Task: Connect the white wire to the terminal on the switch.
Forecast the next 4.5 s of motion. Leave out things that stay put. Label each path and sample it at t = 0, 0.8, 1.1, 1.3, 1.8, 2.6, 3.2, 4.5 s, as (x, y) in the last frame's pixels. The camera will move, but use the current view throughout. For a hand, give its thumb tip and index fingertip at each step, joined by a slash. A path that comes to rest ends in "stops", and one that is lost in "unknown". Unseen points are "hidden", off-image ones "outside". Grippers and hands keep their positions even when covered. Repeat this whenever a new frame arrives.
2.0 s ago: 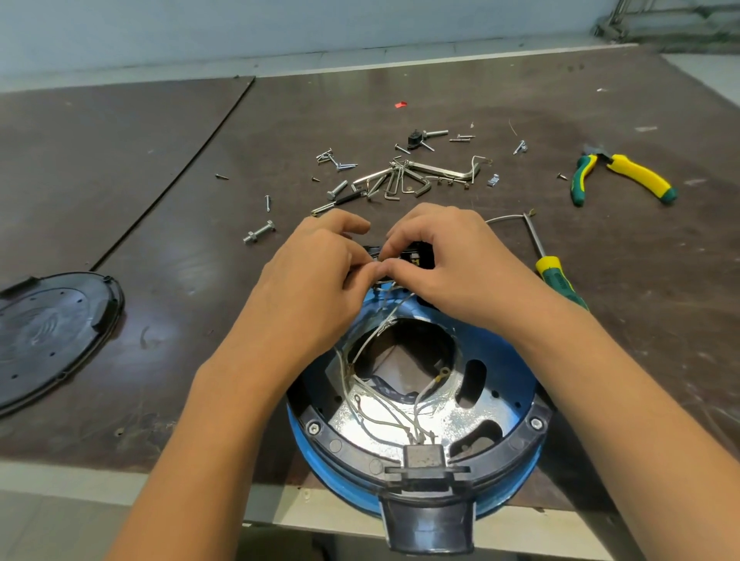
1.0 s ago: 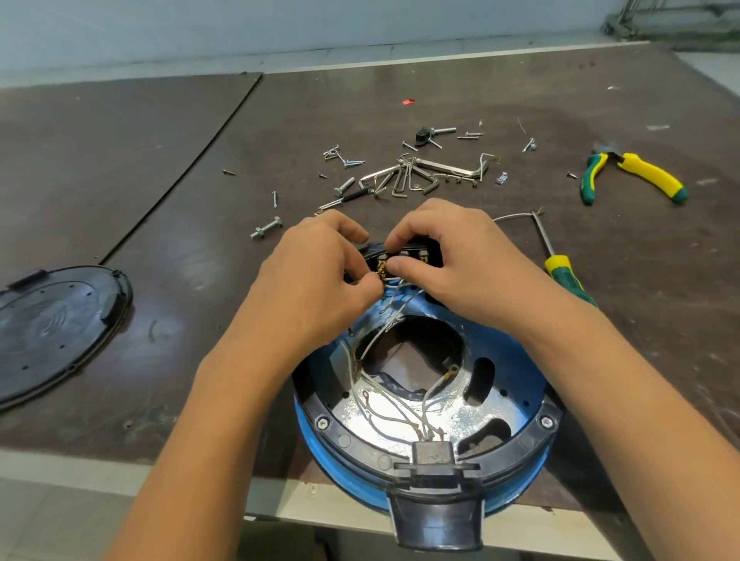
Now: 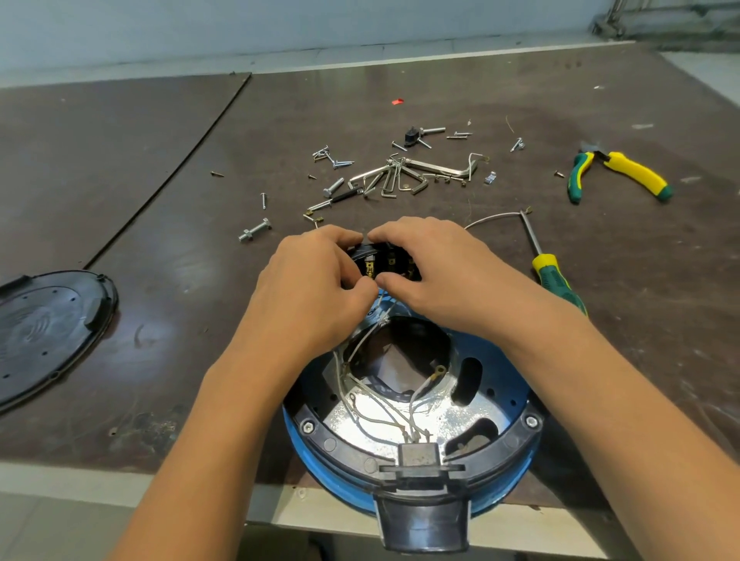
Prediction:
left hand: (367, 277)/(372, 296) (373, 271)/(372, 283) (368, 272)/(369, 286) (380, 269)/(373, 274) (376, 265)/(368, 269) (373, 264)/(366, 278) (380, 260)/(363, 281) (376, 259)/(384, 231)
right hand: (373, 272)/(361, 232) (375, 270)/(364, 239) (378, 271)/(362, 240) (379, 267)/(364, 239) (380, 271)/(364, 241) (374, 261)/(364, 225) (464, 253)/(437, 252) (514, 234)/(491, 228)

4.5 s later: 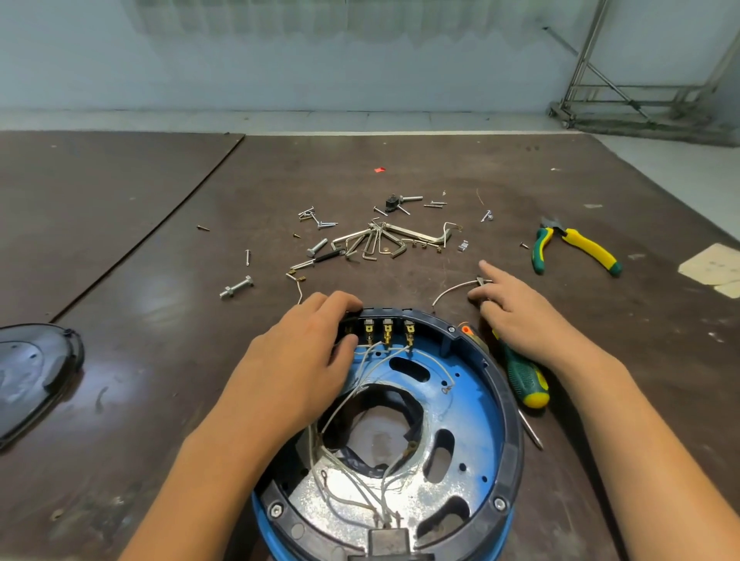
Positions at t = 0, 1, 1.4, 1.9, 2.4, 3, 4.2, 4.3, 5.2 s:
long white wire with brass terminals: (456, 286) (453, 266) (408, 274) (364, 279) (351, 368) (312, 396) (310, 444) stops
left hand: (355, 329)/(363, 302) (356, 324)/(360, 292) (382, 317)/(385, 270) (321, 258)/(325, 248) (351, 288)/(364, 284) (362, 304)/(379, 318) (372, 334)/(367, 345) stops
right hand: (485, 302)/(463, 295) (459, 267)/(447, 256) (440, 248)/(445, 194) (404, 299)/(383, 257) (397, 280)/(380, 258) (371, 311)/(362, 294) (379, 333)/(360, 300) (377, 333)/(360, 301) (369, 333)/(355, 303)

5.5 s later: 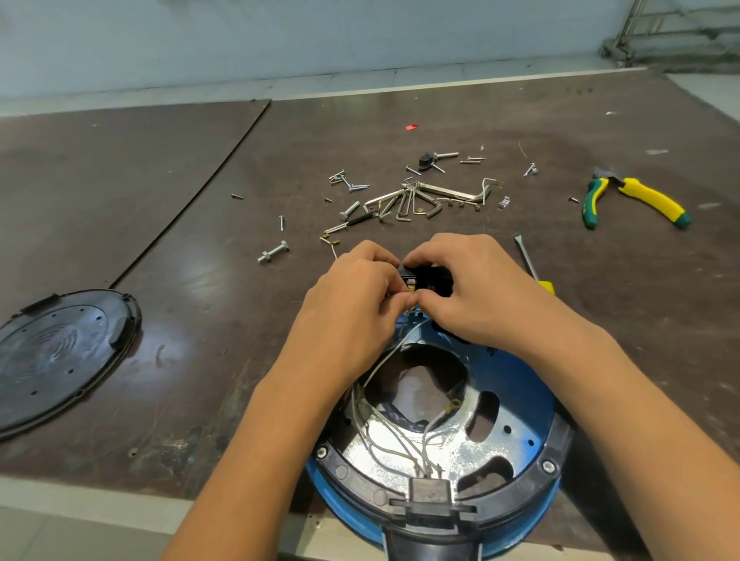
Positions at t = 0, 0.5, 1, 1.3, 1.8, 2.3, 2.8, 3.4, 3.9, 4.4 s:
round blue appliance base with black rim: (434, 406) (434, 405) (396, 387) (390, 383) (405, 399) (428, 409) stops
long white wire with brass terminals: (354, 396) (354, 394) (323, 378) (316, 376) (329, 389) (341, 376) (356, 357) stops
short white wire with brass terminals: hidden hidden hidden (473, 282) (484, 225) (444, 240) (425, 252) (423, 253) (436, 247) (428, 256)
left hand: (415, 293)/(407, 300) (416, 293)/(410, 299) (367, 295)/(372, 295) (367, 297)/(365, 295) (380, 302)/(371, 303) (435, 256)/(426, 228) (410, 246)/(403, 221) (417, 245)/(396, 202) (416, 271)/(408, 238) (417, 260)/(412, 260)
right hand: (412, 289)/(396, 259) (413, 286)/(397, 260) (471, 291)/(433, 276) (469, 298)/(446, 284) (489, 248)/(478, 211) (437, 244)/(436, 193) (436, 223)/(420, 216) (426, 223)/(418, 231) (442, 233)/(447, 251) (436, 249)/(440, 264)

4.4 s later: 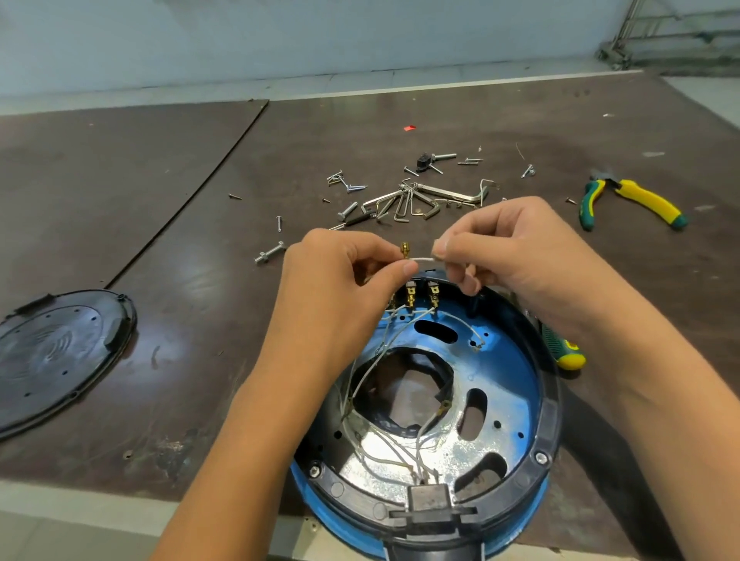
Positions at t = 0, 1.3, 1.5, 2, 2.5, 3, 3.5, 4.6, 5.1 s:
short white wire with brass terminals: (425, 258) (418, 305) (416, 307) (415, 305) (413, 303) (410, 301) (427, 301) (425, 307) (424, 307)
left hand: (415, 261)/(410, 261) (420, 300)/(411, 307) (417, 302)/(410, 305) (416, 300)/(407, 307) (410, 298)/(412, 301) (410, 296)/(414, 295) (412, 296)/(417, 287) (398, 299)/(430, 297) (397, 309)/(429, 296)
right hand: (434, 250)/(438, 265) (415, 304)/(398, 258) (413, 305)/(397, 261) (412, 301)/(399, 260) (408, 299)/(395, 260) (400, 297)/(391, 267) (443, 307)/(417, 256) (437, 298)/(412, 266) (433, 294)/(414, 265)

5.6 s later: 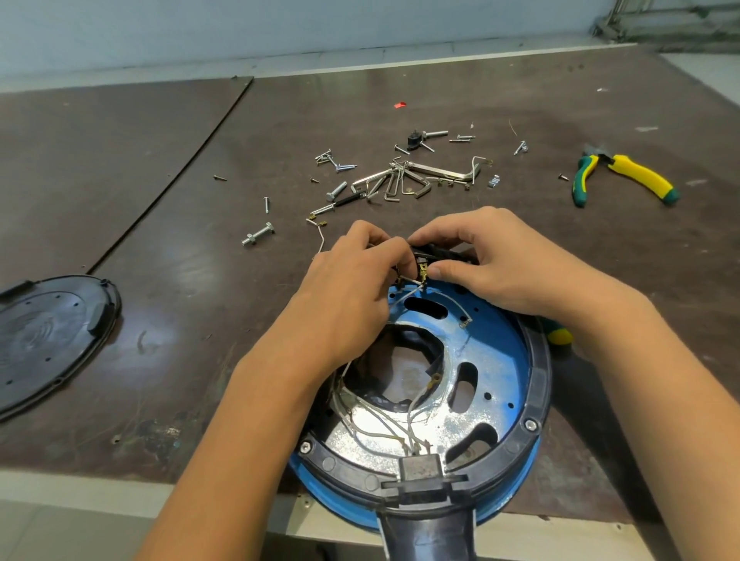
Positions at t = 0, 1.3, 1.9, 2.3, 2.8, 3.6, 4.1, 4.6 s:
left hand: (386, 279)/(418, 269) (385, 279)/(420, 267) (409, 278)/(423, 271) (408, 279)/(426, 273) (408, 278)/(424, 273) (409, 275)/(420, 267) (414, 272)/(402, 228) (407, 272)/(407, 236)
right hand: (426, 268)/(404, 244) (429, 275)/(403, 250) (428, 274)/(402, 245) (442, 259)/(403, 244) (428, 258)/(402, 241) (433, 271)/(403, 250) (426, 279)/(406, 242) (420, 274)/(407, 242)

